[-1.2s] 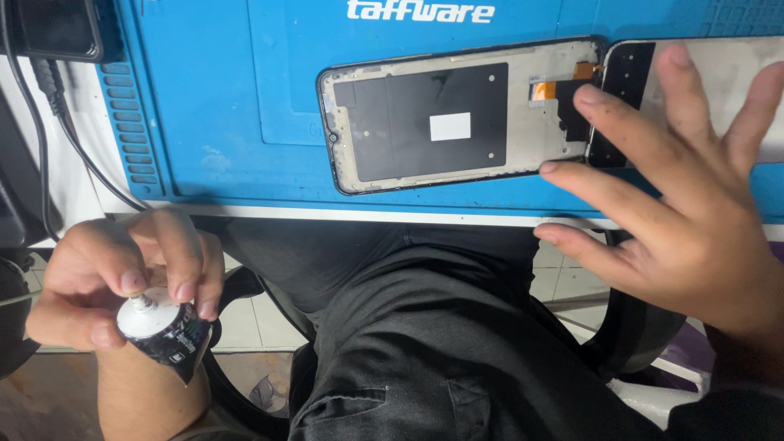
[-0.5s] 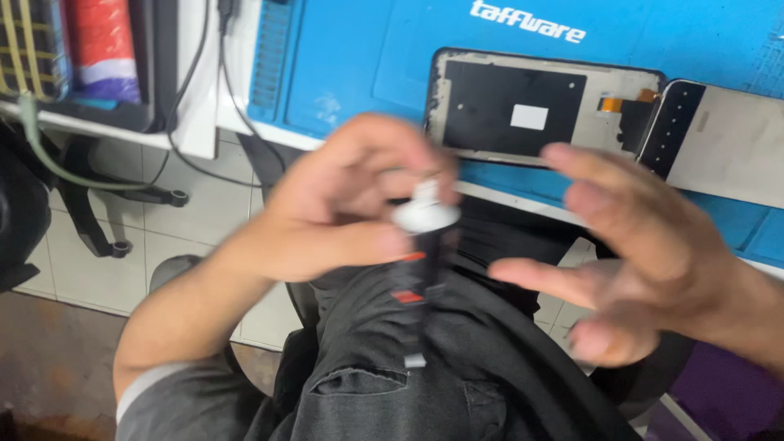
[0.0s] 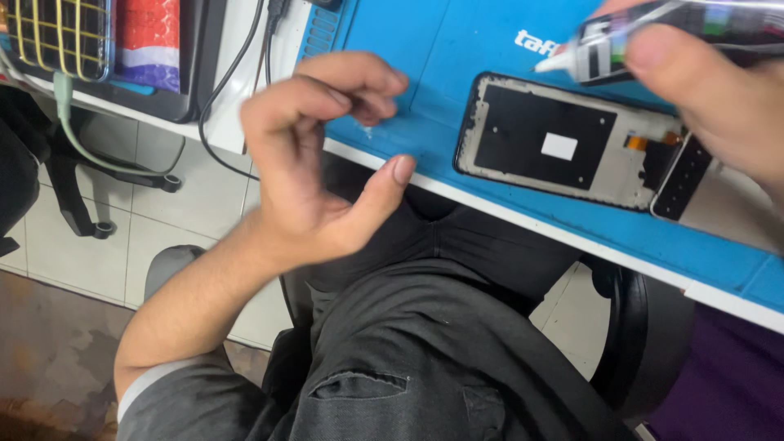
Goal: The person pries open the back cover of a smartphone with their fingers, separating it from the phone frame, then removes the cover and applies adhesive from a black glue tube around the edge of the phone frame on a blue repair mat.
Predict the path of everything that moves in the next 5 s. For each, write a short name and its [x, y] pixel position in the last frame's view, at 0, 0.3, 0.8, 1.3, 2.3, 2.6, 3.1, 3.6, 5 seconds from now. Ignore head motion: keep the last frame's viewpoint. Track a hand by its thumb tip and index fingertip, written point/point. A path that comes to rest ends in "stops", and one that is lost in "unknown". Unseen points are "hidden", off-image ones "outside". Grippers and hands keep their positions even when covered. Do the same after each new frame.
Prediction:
black glue tube with white nozzle: [692, 33] [629, 18] [612, 58] [608, 69] [613, 67] [616, 71] [614, 79] [629, 100] [286, 183]
left hand: [422, 174]/[364, 112] [452, 197]/[428, 170] [427, 191]/[390, 164] [416, 191]/[384, 154] [416, 193]/[389, 162] [415, 192]/[393, 157] [415, 192]/[392, 159] [411, 192]/[392, 144] [242, 128]/[291, 75]
right hand: [604, 87]/[580, 53] [555, 72]/[548, 19] [554, 99]/[547, 36] [558, 105]/[550, 40] [561, 98]/[554, 26] [561, 106]/[553, 31] [557, 114]/[556, 36] [575, 121]/[566, 66] [574, 229]/[510, 119]

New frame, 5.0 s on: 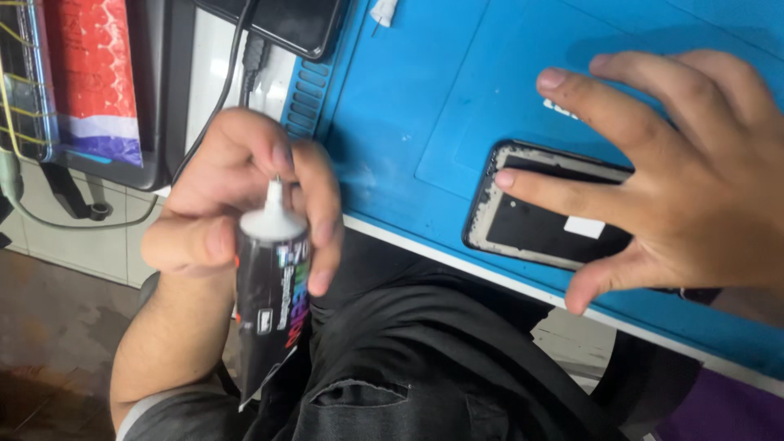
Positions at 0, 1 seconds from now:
black glue tube with white nozzle: [271, 294] [287, 300]
left hand: [218, 236]/[273, 160] [240, 239]/[302, 171]
right hand: [589, 311]/[525, 180] [576, 332]/[560, 208]

